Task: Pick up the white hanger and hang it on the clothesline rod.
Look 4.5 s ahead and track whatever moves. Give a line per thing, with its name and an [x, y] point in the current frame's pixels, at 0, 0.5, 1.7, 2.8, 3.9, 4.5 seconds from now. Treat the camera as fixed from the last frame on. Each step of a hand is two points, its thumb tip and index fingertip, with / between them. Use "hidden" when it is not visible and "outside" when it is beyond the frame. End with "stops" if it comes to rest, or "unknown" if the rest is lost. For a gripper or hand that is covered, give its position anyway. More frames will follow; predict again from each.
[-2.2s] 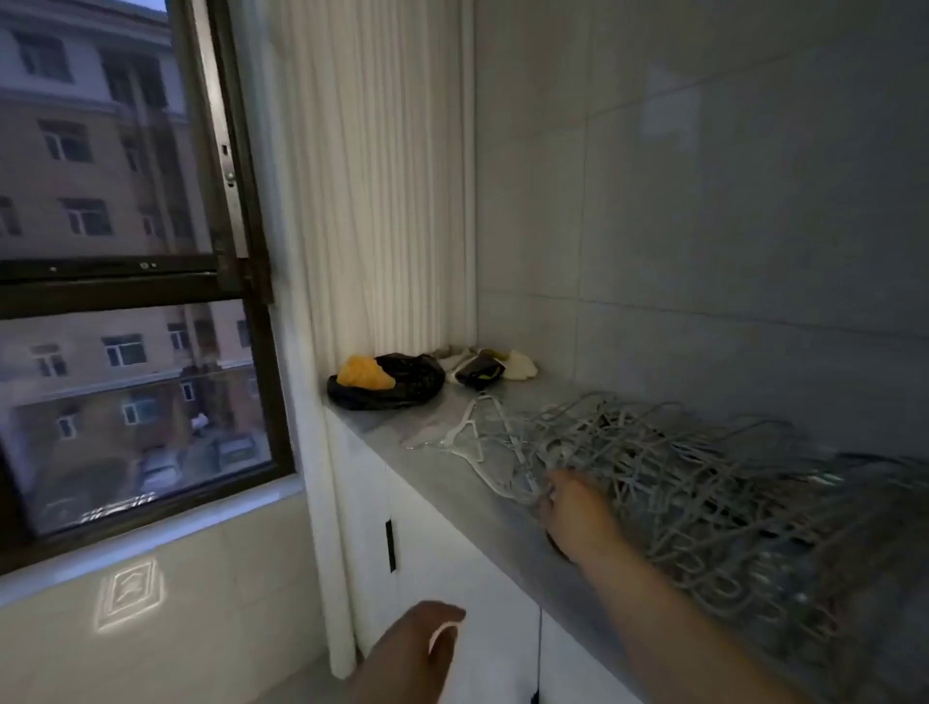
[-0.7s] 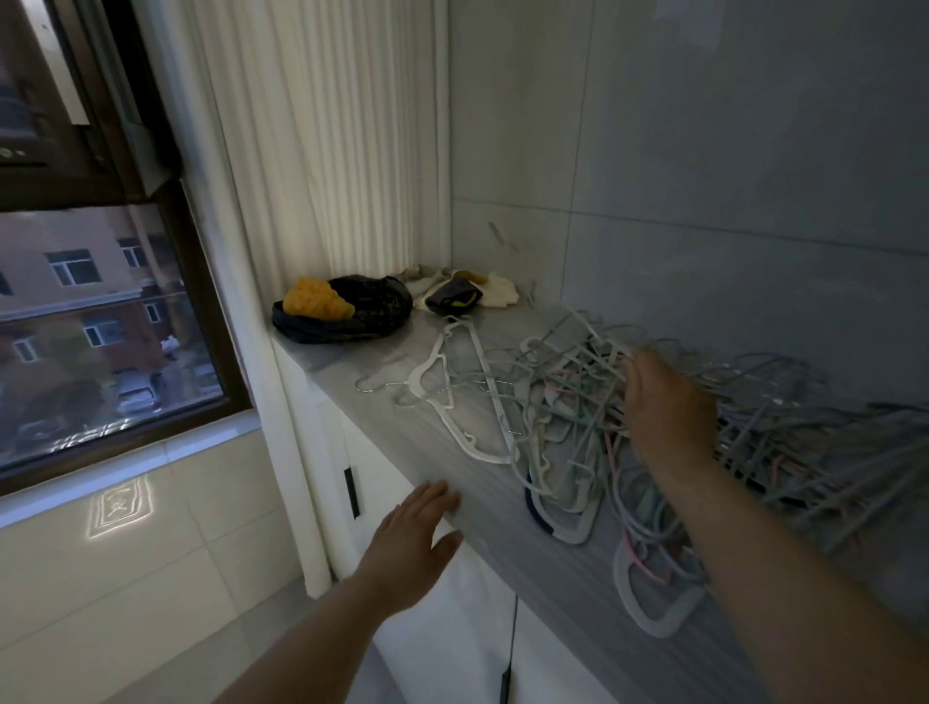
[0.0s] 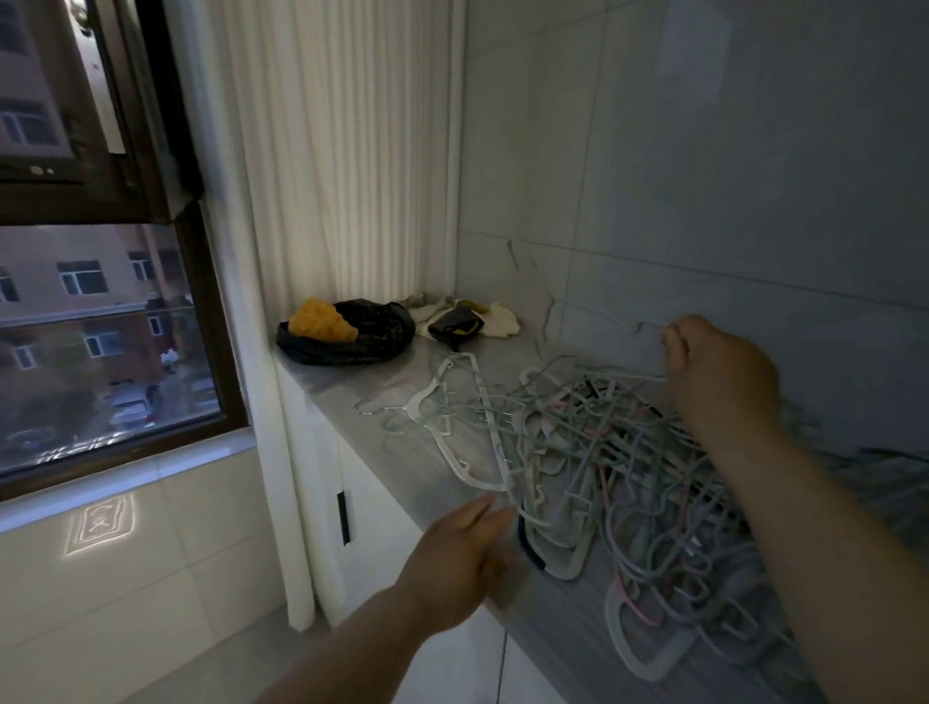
white wire hanger: [581, 337] [522, 270] hidden hidden hidden hidden
left hand: [517, 536]/[519, 489] [491, 459]/[484, 428] unknown
right hand: [670, 319]/[679, 341] [661, 301]/[631, 321] unknown

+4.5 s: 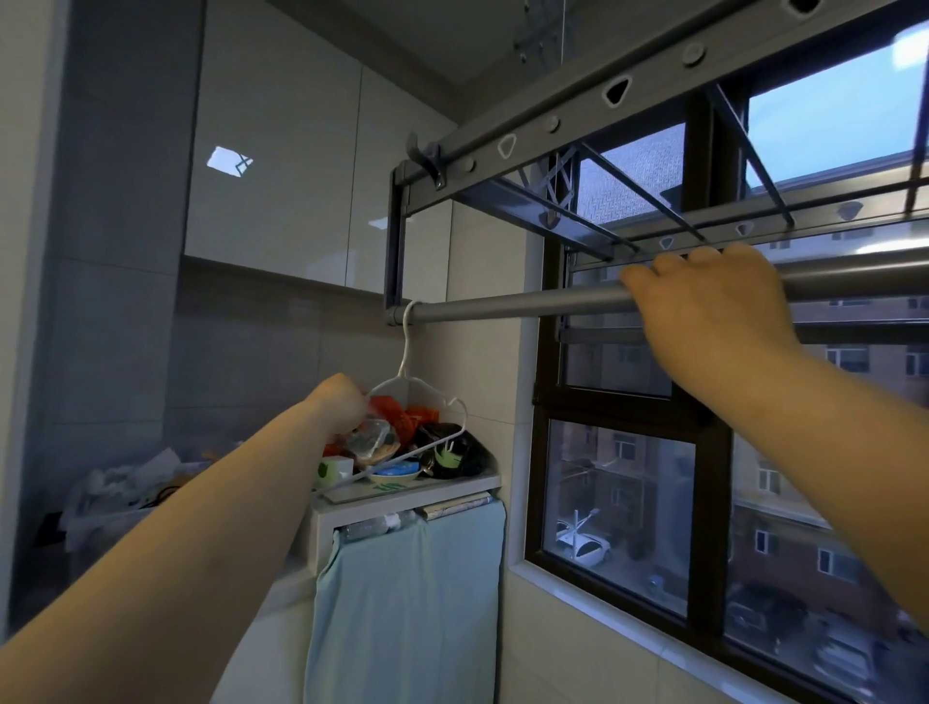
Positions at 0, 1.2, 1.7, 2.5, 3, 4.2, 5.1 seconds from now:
left hand: [357, 405]/[361, 424] outside unknown
right hand: [649, 288]/[625, 255] outside unknown

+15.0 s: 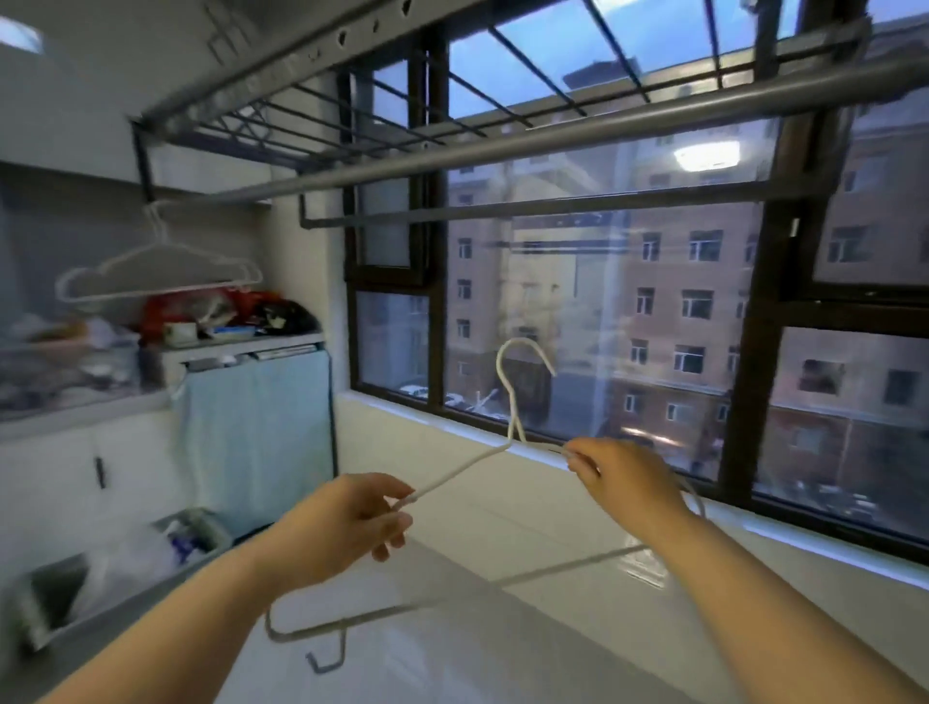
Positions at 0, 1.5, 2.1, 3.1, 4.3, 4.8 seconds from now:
white wire hanger: [501, 515] [141, 258] [163, 262] [151, 263] hidden hidden
left hand: [410, 512]/[423, 509] [111, 250]/[121, 253] [133, 257]/[145, 262] [129, 251]/[131, 245] [440, 439]/[421, 443] outside
right hand: [565, 446]/[557, 443] [206, 210]/[198, 188] [209, 204]/[204, 188] [207, 209]/[200, 186] [500, 527]/[544, 493] unknown

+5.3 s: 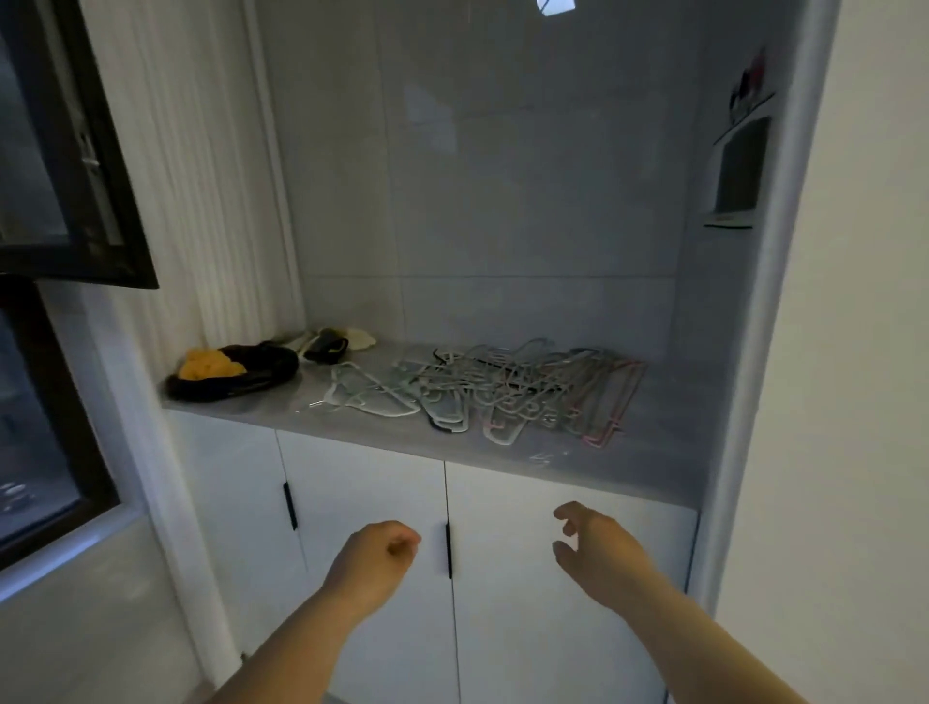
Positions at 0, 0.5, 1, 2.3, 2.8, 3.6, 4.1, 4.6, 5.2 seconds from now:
white wire hanger: hidden hidden hidden [476, 307] [256, 404] hidden hidden hidden hidden
left hand: [412, 535]/[420, 530] [453, 435]/[458, 432] [490, 392]/[475, 389] [386, 327]/[402, 334] outside unknown
right hand: [552, 529]/[549, 498] [533, 429]/[543, 394] [530, 418]/[535, 400] [525, 376]/[533, 372] [310, 349]/[298, 344] unknown

